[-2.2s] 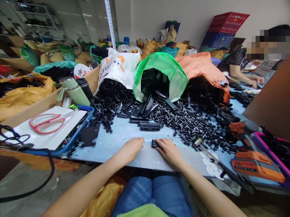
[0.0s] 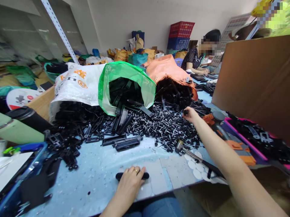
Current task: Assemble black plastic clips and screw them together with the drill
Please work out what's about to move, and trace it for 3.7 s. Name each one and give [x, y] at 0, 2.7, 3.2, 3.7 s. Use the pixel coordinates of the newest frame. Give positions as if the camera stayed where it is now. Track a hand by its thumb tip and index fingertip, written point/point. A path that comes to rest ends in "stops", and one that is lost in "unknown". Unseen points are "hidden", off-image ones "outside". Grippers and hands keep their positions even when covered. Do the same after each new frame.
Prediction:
long black forked plastic arm: [186, 112] [158, 175] stops
small metal screw: hidden hidden [116, 152] [106, 184]
left hand: [145, 179]/[151, 170] [140, 133]/[139, 133] [123, 155]/[124, 153] [112, 185]/[116, 181]

